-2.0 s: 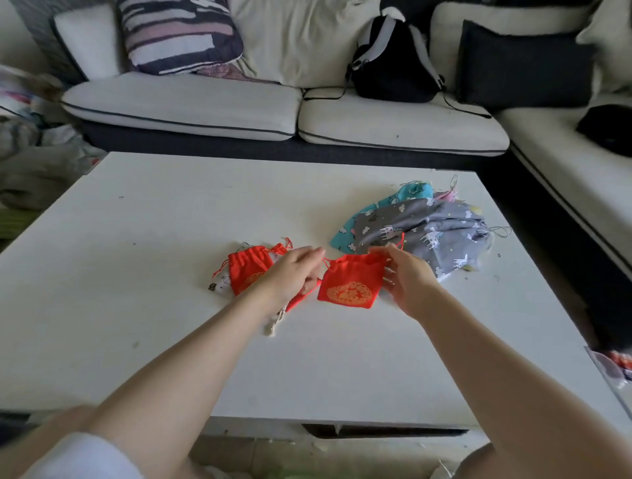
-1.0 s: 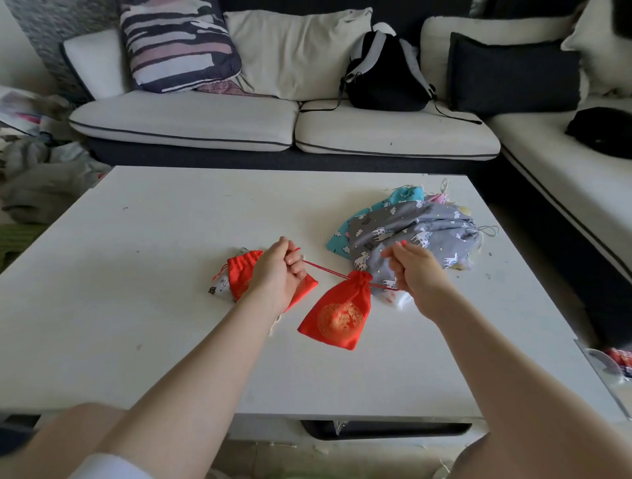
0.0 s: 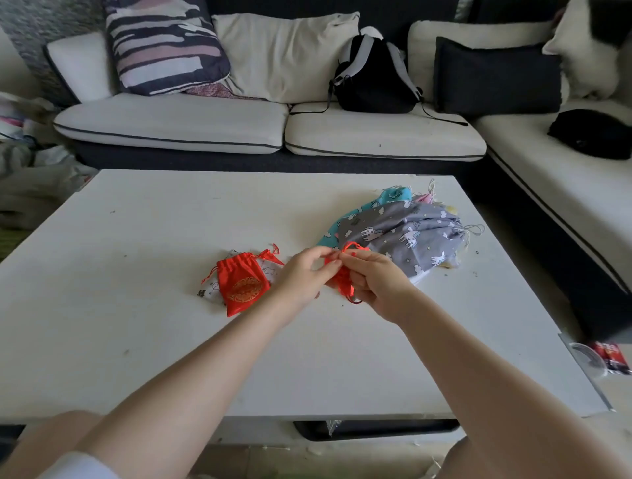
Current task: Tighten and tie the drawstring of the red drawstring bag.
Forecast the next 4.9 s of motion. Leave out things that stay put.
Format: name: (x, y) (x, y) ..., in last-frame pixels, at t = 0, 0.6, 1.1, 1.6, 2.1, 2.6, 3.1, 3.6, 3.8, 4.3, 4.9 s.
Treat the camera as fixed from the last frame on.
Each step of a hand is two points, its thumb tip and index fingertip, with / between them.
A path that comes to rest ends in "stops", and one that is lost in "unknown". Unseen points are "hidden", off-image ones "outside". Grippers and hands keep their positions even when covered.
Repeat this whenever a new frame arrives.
red drawstring bag with gold emblem: (342, 277) (345, 271) (350, 279) (341, 287) (319, 268) (325, 277) (334, 307) (332, 296) (330, 291) stops
left hand: (339, 258)/(341, 254) (334, 262)/(336, 267) (349, 280)/(347, 298) (335, 279)/(342, 300) (324, 268)/(337, 283) (329, 276)/(335, 275) (330, 285)/(332, 287) (328, 273)/(330, 282) (327, 269)/(326, 275) (323, 271)/(326, 273) (295, 279)/(328, 267)
right hand: (340, 256)/(333, 263) (362, 242)/(346, 258) (343, 232)/(332, 248) (342, 257)/(332, 246) (338, 286)/(335, 290) (338, 284)/(328, 286) (334, 285)/(333, 292) (338, 277)/(337, 282) (339, 279)/(338, 285) (328, 281)/(329, 274) (360, 265)/(349, 271)

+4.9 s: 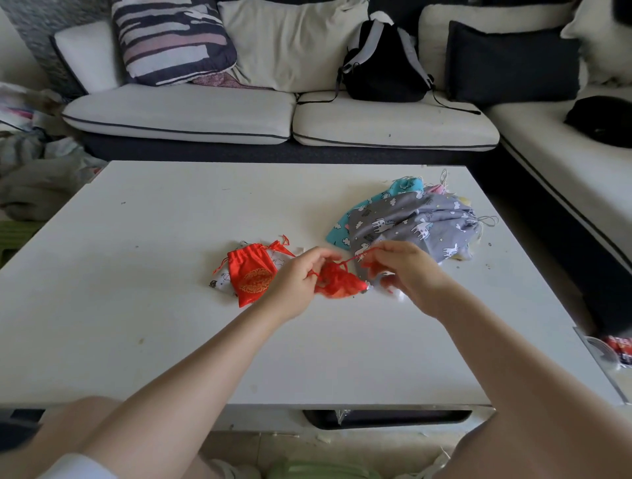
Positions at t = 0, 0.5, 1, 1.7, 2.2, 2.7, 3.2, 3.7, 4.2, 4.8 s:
red drawstring bag with gold emblem: (339, 281) (342, 278) (360, 288) (351, 291) (367, 274) (351, 258) (344, 258) (370, 289) (341, 316) (345, 309)
left hand: (308, 270)/(342, 258) (316, 244)/(328, 238) (329, 282)/(322, 295) (350, 260)/(357, 268) (363, 250)/(369, 266) (357, 250)/(368, 259) (332, 256)/(336, 268) (349, 282)/(344, 299) (342, 282)/(338, 297) (342, 270)/(333, 288)
right hand: (374, 255)/(363, 262) (377, 255)/(376, 253) (375, 268)/(366, 262) (359, 262)/(364, 284) (360, 245)/(363, 267) (346, 251)/(359, 252) (371, 241)/(361, 239) (345, 235)/(336, 233) (340, 242)/(331, 241) (342, 261)/(335, 256)

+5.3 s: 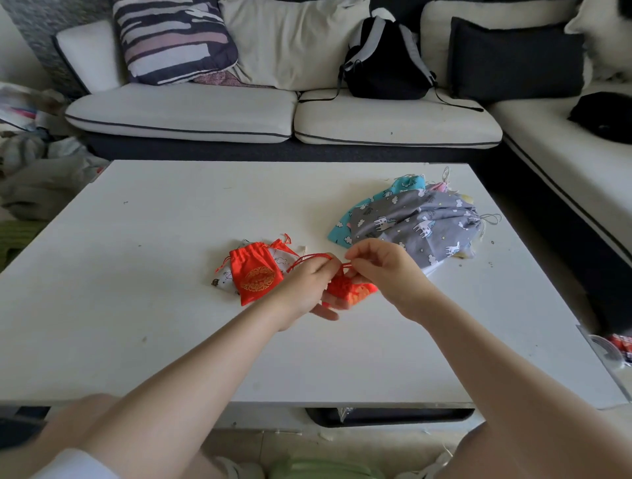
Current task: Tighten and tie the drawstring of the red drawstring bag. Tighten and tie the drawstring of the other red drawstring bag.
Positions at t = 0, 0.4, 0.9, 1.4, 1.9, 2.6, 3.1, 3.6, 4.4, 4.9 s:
red drawstring bag with gold emblem: (350, 288) (335, 240) (335, 239) (339, 246) (333, 230) (340, 219) (340, 221) (344, 251) (384, 282) (382, 260)
left hand: (338, 261)/(346, 276) (347, 252)/(353, 264) (347, 243)/(354, 257) (342, 246)/(352, 249) (343, 245)/(347, 242) (339, 231)/(349, 233) (343, 240)/(347, 237) (318, 248)/(318, 253) (371, 245)/(377, 247) (306, 255)/(310, 255)
right hand: (356, 264)/(347, 261) (356, 261)/(353, 247) (351, 255)/(350, 236) (358, 246)/(343, 242) (363, 244)/(350, 241) (350, 240)/(348, 246) (353, 244)/(352, 249) (348, 266)/(358, 256) (393, 246)/(390, 254) (376, 248)/(389, 235)

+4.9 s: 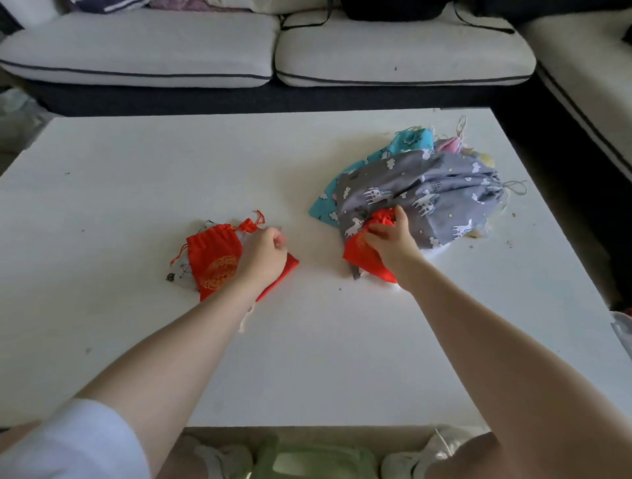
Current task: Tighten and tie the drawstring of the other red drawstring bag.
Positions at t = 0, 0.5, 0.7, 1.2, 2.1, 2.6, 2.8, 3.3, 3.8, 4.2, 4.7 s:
red drawstring bag with gold emblem: (369, 249) (355, 262) stops
red drawstring bag with gold emblem: (215, 261) (231, 260) (231, 265) (244, 241) (334, 280) (324, 276) (306, 305) (305, 365) (311, 337) (310, 299) (314, 347)
left hand: (275, 243)/(282, 241) (240, 255)/(208, 232) (223, 255)/(203, 228) (241, 225)/(241, 219) (308, 243)/(284, 277) (239, 221)/(240, 251) (231, 231)/(231, 257) (284, 219)/(290, 242) (318, 263)/(332, 271) (302, 265)/(298, 280) (328, 312)/(308, 326)
right hand: (363, 232)/(381, 212) (332, 229)/(323, 229) (305, 238)/(295, 241) (255, 213)/(260, 229) (378, 219)/(352, 230) (407, 229)/(405, 242) (399, 250)/(401, 260) (301, 304)/(289, 307) (322, 258)/(323, 284) (353, 267)/(346, 259) (320, 234)/(299, 198)

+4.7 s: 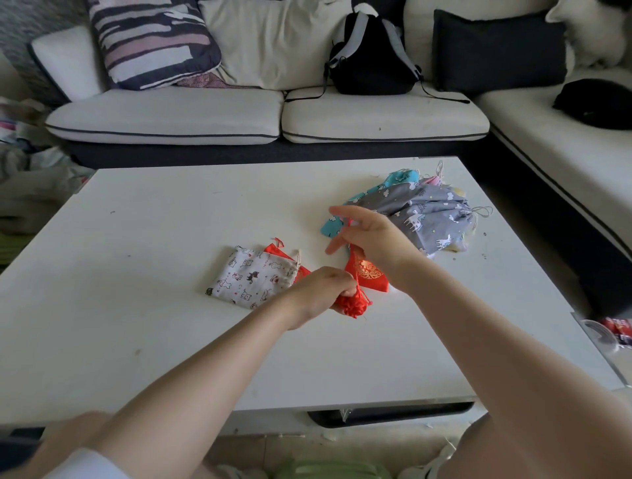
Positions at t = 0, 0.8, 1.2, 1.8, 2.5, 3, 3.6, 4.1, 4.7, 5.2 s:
red drawstring bag with gold emblem: (352, 301) (332, 297) (332, 291) (330, 290) (319, 274) (326, 276) (318, 281) (336, 298) (342, 316) (350, 311)
left hand: (356, 285)/(344, 293) (331, 269)/(329, 286) (331, 271)/(338, 281) (324, 278)/(333, 286) (313, 259)/(327, 249) (319, 257)/(330, 255) (304, 248)/(318, 257) (314, 257)/(320, 265) (333, 293)/(335, 306) (350, 294)/(355, 302)
right hand: (347, 233)/(330, 209) (339, 270)/(338, 273) (342, 270)/(338, 282) (340, 275)/(333, 280) (325, 266)/(319, 265) (350, 250)/(344, 252) (368, 226)/(371, 246) (367, 246)/(368, 251) (333, 317)/(339, 330) (348, 291)/(351, 309)

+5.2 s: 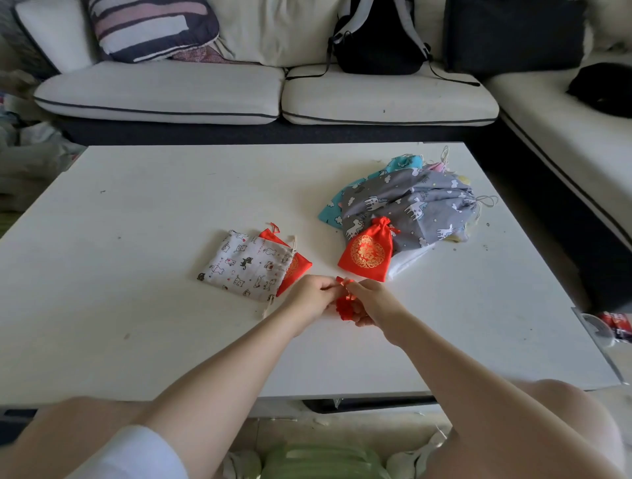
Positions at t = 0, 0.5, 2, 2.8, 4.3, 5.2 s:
red drawstring bag with gold emblem: (346, 301) (364, 298) (351, 291) (349, 289) (343, 276) (348, 271)
left hand: (346, 283)/(351, 292) (358, 291)/(364, 298) (349, 272)/(353, 289) (346, 266)/(356, 274) (341, 256)/(339, 260) (322, 252)/(327, 258)
right hand: (345, 280)/(347, 299) (349, 278)/(370, 272) (351, 269)/(352, 264) (352, 271)/(354, 261) (349, 269)/(346, 270) (358, 269)/(366, 261)

